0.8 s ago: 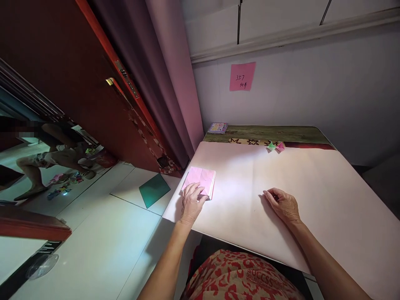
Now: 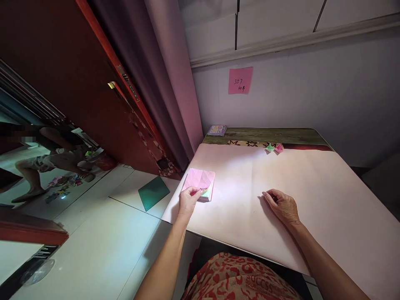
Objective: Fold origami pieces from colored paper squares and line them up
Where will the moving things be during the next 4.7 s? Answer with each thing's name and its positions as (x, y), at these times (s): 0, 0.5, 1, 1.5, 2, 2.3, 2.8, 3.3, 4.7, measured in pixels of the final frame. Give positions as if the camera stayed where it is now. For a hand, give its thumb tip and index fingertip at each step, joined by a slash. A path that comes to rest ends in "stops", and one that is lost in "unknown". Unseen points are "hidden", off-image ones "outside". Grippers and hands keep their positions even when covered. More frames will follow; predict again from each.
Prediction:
pink origami paper square: (199, 180) (209, 177) (251, 197) (247, 190) (246, 189) (246, 188) (250, 179) (245, 180) (246, 181)
left hand: (203, 191)/(201, 192) (215, 186)/(218, 185) (238, 210)/(242, 209) (241, 204)/(245, 199) (248, 209)/(251, 201) (248, 209)/(251, 200) (249, 183)/(250, 185) (245, 179)/(243, 177) (250, 185)/(249, 182)
right hand: (264, 193)/(266, 198) (264, 193)/(266, 198) (258, 199)/(256, 193) (259, 195)/(261, 197) (252, 194)/(258, 185) (253, 193)/(257, 189) (255, 183)/(258, 178) (259, 185)/(256, 177) (255, 185)/(255, 187)

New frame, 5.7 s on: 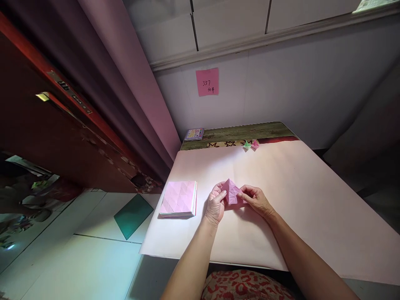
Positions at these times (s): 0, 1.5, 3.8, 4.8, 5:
pink origami paper square: (231, 193) (235, 201) (241, 193) (238, 189) (239, 189)
left hand: (227, 191)/(225, 183) (230, 191)/(229, 197) (239, 194)/(237, 195) (232, 189)/(233, 188) (235, 191)/(235, 188)
right hand: (238, 193)/(240, 197) (238, 198)/(243, 203) (251, 184)/(242, 190) (236, 198)/(234, 196) (236, 197)/(233, 196)

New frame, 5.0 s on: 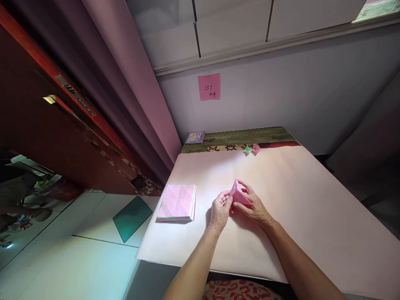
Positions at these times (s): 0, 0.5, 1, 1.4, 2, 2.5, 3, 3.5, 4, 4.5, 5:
right hand: (236, 203)/(233, 202) (238, 200)/(235, 195) (240, 196)/(240, 186) (239, 199)/(239, 201) (239, 199)/(243, 184) (239, 199)/(242, 191) (239, 199)/(239, 192) (237, 199)/(242, 193) (238, 199)/(237, 187) (240, 197)/(236, 188) (239, 200)/(233, 198)

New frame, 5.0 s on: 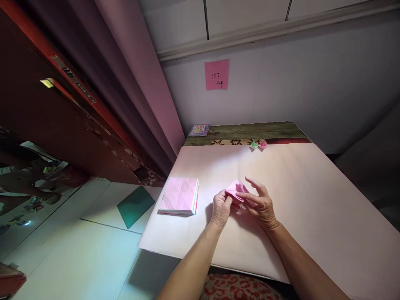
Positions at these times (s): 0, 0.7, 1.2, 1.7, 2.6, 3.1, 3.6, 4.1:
left hand: (235, 193)/(237, 195) (238, 196)/(238, 195) (237, 195)/(236, 192) (235, 193)/(229, 185) (236, 195)/(235, 189) (238, 196)/(236, 196) (238, 195)/(239, 195) (239, 196)/(238, 192)
right hand: (243, 197)/(237, 194) (242, 196)/(239, 189) (243, 195)/(243, 180) (247, 193)/(245, 188) (244, 194)/(243, 189) (241, 197)/(240, 197) (242, 194)/(242, 196) (244, 193)/(243, 186)

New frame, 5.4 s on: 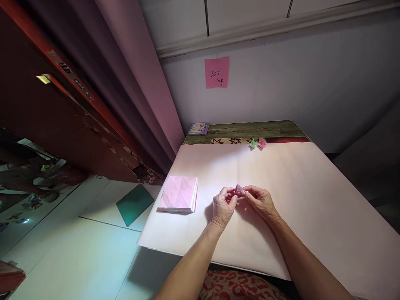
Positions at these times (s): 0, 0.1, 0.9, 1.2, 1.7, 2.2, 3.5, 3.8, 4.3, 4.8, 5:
pink origami paper square: (238, 190) (239, 190) (241, 198) (241, 197) (241, 198) (239, 193) (237, 193) (238, 194) (243, 188) (239, 182) (240, 181)
left hand: (238, 196)/(236, 191) (238, 196)/(236, 190) (238, 196)/(237, 198) (241, 199)/(244, 201) (239, 197)/(240, 200) (238, 191)/(237, 191) (242, 196)/(241, 197) (237, 191)/(240, 200) (244, 191)/(242, 191) (242, 178)/(238, 176) (243, 178)/(240, 177)
right hand: (242, 192)/(240, 193) (243, 192)/(241, 194) (243, 195)/(244, 203) (244, 194)/(246, 204) (245, 194)/(247, 203) (243, 192)/(244, 193) (241, 194)/(237, 189) (240, 193)/(237, 191) (245, 186)/(246, 184) (250, 185)/(250, 185) (249, 182)/(243, 181)

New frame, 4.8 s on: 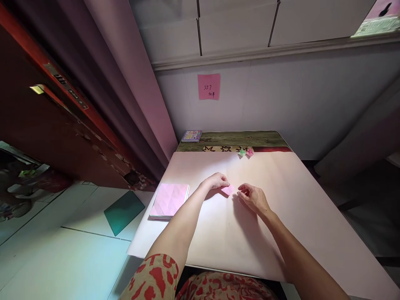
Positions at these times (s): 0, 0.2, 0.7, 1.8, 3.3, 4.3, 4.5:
left hand: (231, 186)/(227, 184) (231, 186)/(229, 185) (225, 185)/(227, 188) (226, 183)/(225, 185) (226, 186)/(225, 183) (225, 194)/(227, 195) (224, 191)/(226, 193)
right hand: (238, 193)/(238, 192) (236, 190)/(232, 189) (232, 190)/(230, 189) (231, 184)/(232, 184) (230, 187)/(231, 186) (230, 193)/(231, 193) (231, 190)/(233, 192)

